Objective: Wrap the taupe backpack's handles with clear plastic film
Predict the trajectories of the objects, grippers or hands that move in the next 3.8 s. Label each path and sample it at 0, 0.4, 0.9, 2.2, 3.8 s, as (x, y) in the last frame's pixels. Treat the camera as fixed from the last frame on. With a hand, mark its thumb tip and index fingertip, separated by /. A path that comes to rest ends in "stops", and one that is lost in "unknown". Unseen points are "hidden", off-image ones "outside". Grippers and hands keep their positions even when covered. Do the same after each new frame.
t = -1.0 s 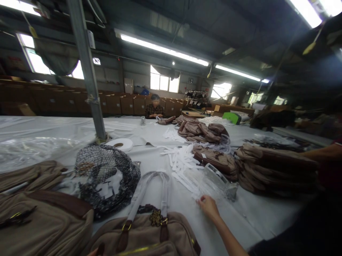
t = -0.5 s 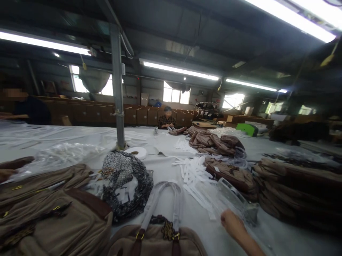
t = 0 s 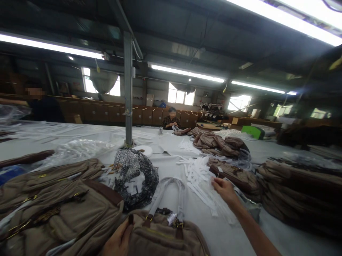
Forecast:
small strip of translucent white film: (213, 181) (148, 219) (135, 217) (124, 240) (128, 234)
left hand: (127, 229)/(131, 224) (129, 239)/(131, 237) (128, 241)/(132, 240) (124, 240)/(126, 245) (129, 239)/(131, 240)
right hand: (211, 183)/(209, 181) (147, 219)/(153, 219) (136, 213)/(141, 215) (128, 239)/(125, 232) (133, 237)/(127, 240)

